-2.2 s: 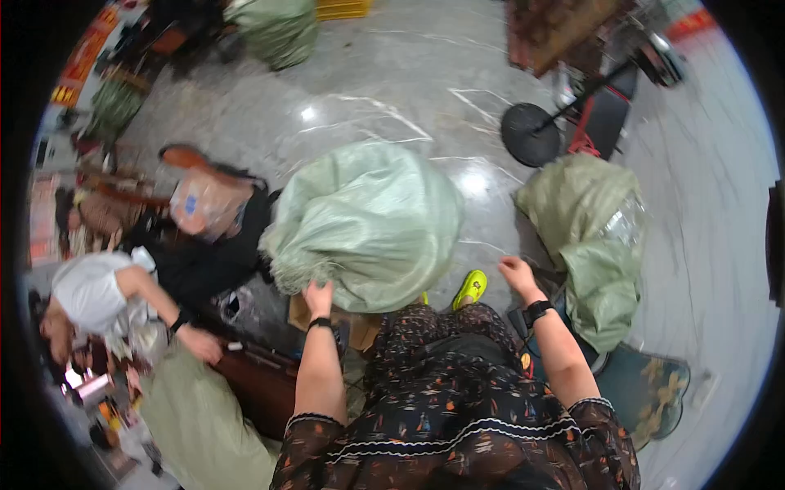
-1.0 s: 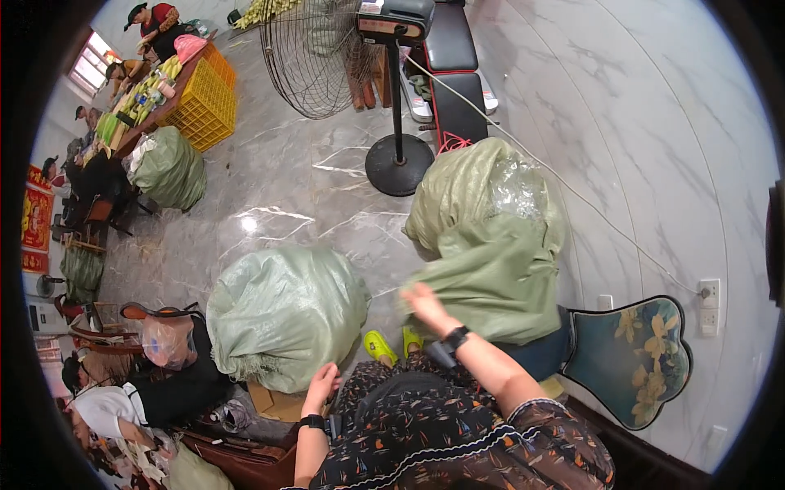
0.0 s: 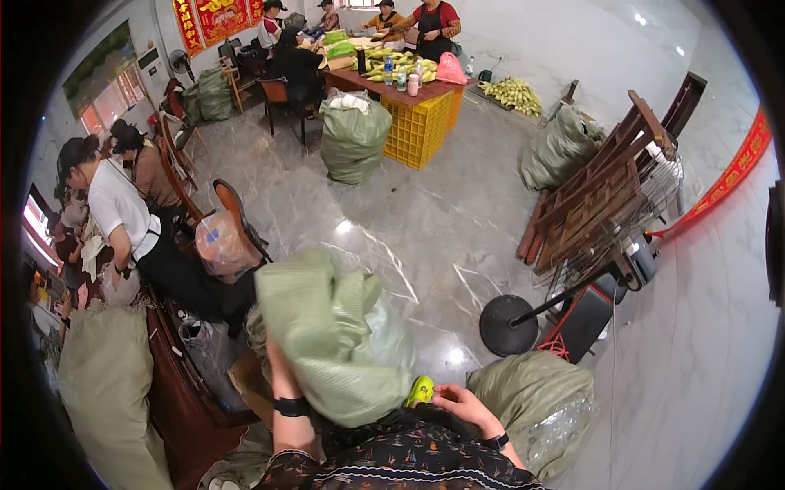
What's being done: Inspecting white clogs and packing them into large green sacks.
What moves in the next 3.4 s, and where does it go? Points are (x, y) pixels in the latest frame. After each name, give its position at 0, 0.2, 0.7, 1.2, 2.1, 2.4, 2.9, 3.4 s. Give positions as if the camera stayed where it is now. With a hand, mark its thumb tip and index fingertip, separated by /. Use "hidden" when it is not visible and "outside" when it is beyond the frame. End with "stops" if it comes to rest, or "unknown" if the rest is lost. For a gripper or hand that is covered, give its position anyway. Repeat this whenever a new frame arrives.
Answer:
empty green woven sack: (329, 341) (375, 316) (407, 228) (351, 148) (297, 75) (267, 84) (245, 79) (225, 71)
left hand: (286, 330)/(293, 318) (331, 310)/(319, 289) (355, 245)/(345, 229) (310, 188)/(305, 182) (286, 125)/(277, 126) (255, 117)/(250, 119) (235, 101)/(232, 103) (217, 84)/(216, 85)
right hand: (437, 400)/(436, 392) (444, 378)/(442, 368) (418, 258)/(417, 246) (362, 186)/(360, 186) (321, 111)/(319, 114) (294, 111)/(291, 113) (277, 102)/(277, 105) (244, 99)/(241, 99)

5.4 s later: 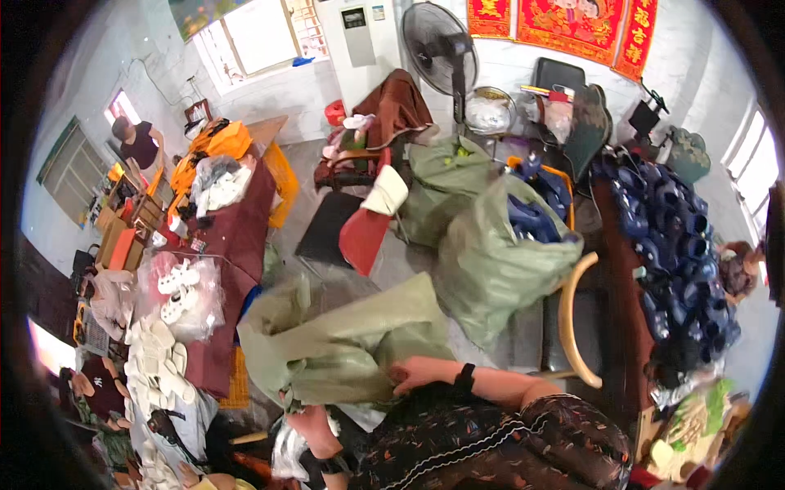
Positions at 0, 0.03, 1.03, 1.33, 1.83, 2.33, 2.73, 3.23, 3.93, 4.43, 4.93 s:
empty green woven sack: (343, 345) (344, 341) (238, 308) (224, 332) (198, 330) (196, 334) (212, 347) (211, 354) (222, 395) (253, 411) (269, 404)
left hand: (279, 390)/(283, 373) (276, 386)/(280, 369) (243, 333)/(245, 333) (219, 383)/(224, 377) (197, 334)/(213, 360) (200, 359)/(199, 362) (198, 372)/(200, 380) (288, 398)/(286, 396) (313, 402)/(314, 401) (319, 393)/(323, 382) (321, 384)/(330, 382)
right hand: (397, 388)/(393, 366) (393, 384)/(388, 366) (207, 320)/(209, 327) (226, 299)/(219, 300) (187, 316)/(188, 323) (182, 322)/(178, 328) (202, 330)/(203, 335) (154, 349)/(153, 352) (178, 418)/(181, 421) (224, 448)/(223, 446) (249, 441)/(247, 443)

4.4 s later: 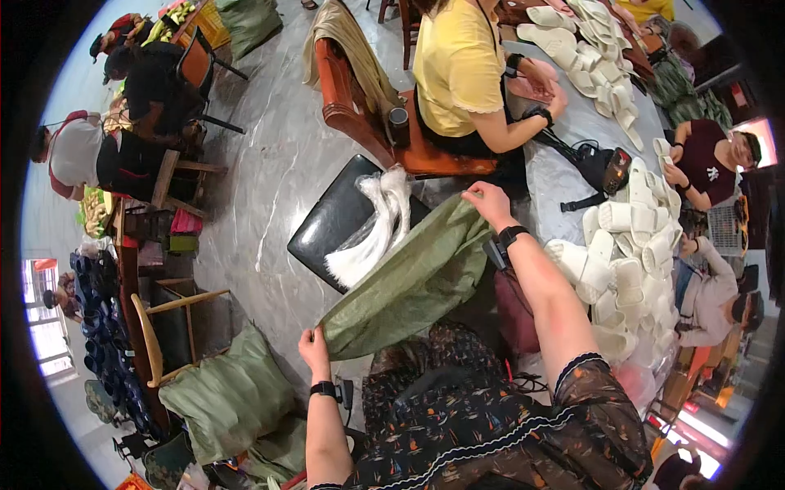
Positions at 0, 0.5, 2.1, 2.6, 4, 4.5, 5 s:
empty green woven sack: (411, 282) (414, 278) (425, 284) (428, 282) (410, 285) (416, 287) (427, 286)
white clog with charms: hidden hidden (579, 389) (591, 376) (432, 196) (424, 211) (423, 206)
left hand: (317, 328)/(316, 339) (343, 323)/(336, 324) (359, 321)/(348, 306) (361, 323)/(353, 315) (358, 338)/(351, 325) (357, 340)/(351, 325) (349, 324)/(344, 306)
right hand: (464, 194)/(472, 194) (448, 210)/(456, 203) (551, 415)/(556, 408) (602, 390)/(617, 377) (454, 218)/(458, 218) (447, 223)/(452, 218) (479, 354)/(482, 346)

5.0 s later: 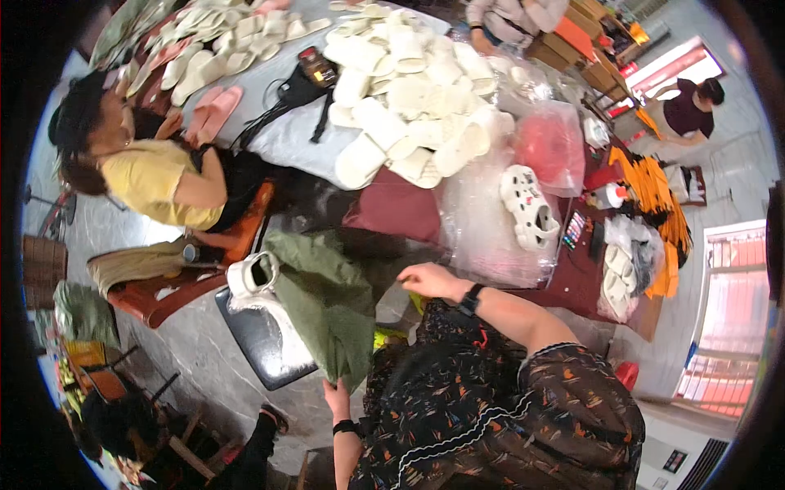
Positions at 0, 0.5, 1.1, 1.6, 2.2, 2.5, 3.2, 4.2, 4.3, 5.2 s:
empty green woven sack: (326, 301) (325, 301) (320, 308) (312, 305) (318, 300) (317, 291) (324, 289) (334, 308) (336, 310) (342, 291)
white clog with charms: (529, 207) (524, 208) (376, 351) (315, 395) (312, 383) stops
left hand: (340, 378)/(325, 374) (341, 374)/(331, 371) (357, 372)/(336, 377) (318, 411)/(329, 393) (344, 384)/(322, 382) (348, 382)/(340, 383) (387, 357)/(361, 353) (376, 376)/(367, 373) (379, 380)/(371, 376) (392, 360)/(370, 340)
right hand: (405, 287)/(403, 279) (549, 236)/(548, 235) (434, 330)/(421, 322) (340, 372)/(335, 371) (347, 377)/(346, 358) (343, 377)/(343, 355) (355, 279)/(349, 275) (362, 250)/(357, 244) (366, 258)/(360, 253) (422, 274)/(411, 264)

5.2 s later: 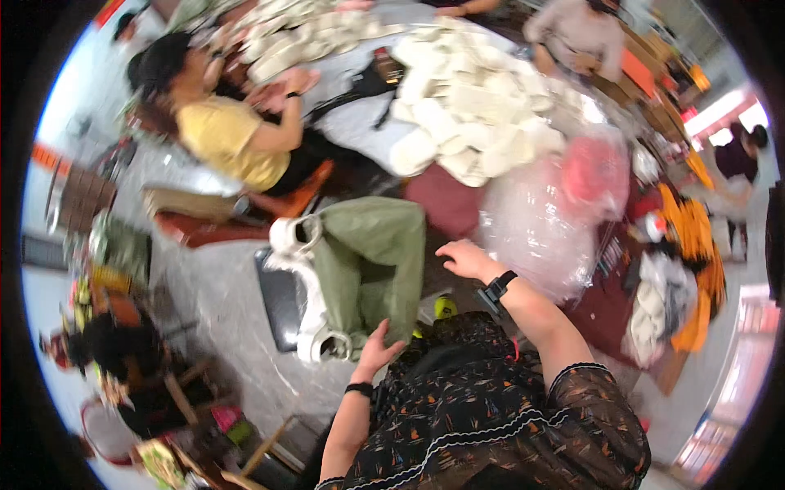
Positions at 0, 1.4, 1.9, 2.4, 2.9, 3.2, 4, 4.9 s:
chair with black seat and red backrest: hidden (493, 450) (492, 451) (475, 432) (483, 387) (476, 391) (485, 389) (494, 349)
left hand: (403, 342)/(387, 319) (372, 325)/(368, 295) (377, 336)/(378, 307) (376, 341)/(382, 316) (355, 340)/(357, 319) (360, 353)/(364, 336) (372, 337)/(372, 329) (352, 329)/(353, 334)
right hand: (449, 263)/(441, 251) outside outside (432, 489)/(442, 489) (471, 449)/(480, 445) (476, 451)/(479, 445) (487, 467)/(475, 471) (496, 373)/(501, 383)

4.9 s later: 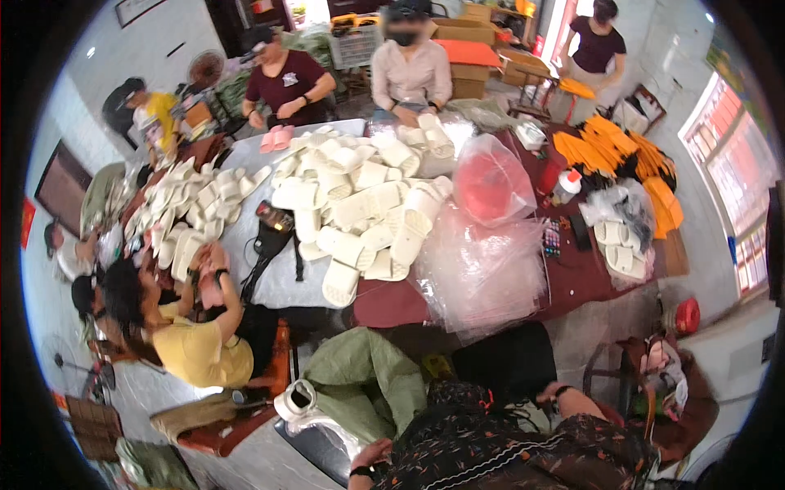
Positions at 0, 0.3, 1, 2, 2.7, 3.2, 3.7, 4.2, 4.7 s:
empty green woven sack: (365, 382) (348, 389) (353, 373) (362, 377) (361, 373) (356, 381) (341, 391) (351, 402) (351, 402)
chair with black seat and red backrest: (515, 374) (522, 364) (520, 369) (519, 348) (525, 341) (528, 353) (544, 370) hidden hidden
left hand: (390, 440)/(394, 442) (270, 359)/(273, 360) (385, 408)/(382, 409) (381, 427)/(381, 427) (377, 425)/(379, 425) (380, 411)/(376, 420) (406, 372)/(404, 377) (411, 374)/(411, 360) (434, 395)/(434, 398)
right hand: (531, 389)/(541, 392) (567, 337)/(581, 334) (555, 401)/(550, 405) (536, 364)/(535, 362) (528, 353)/(525, 351) (536, 345)/(535, 349) (540, 336)/(544, 344) (540, 315)/(544, 321) (544, 325)/(546, 328)

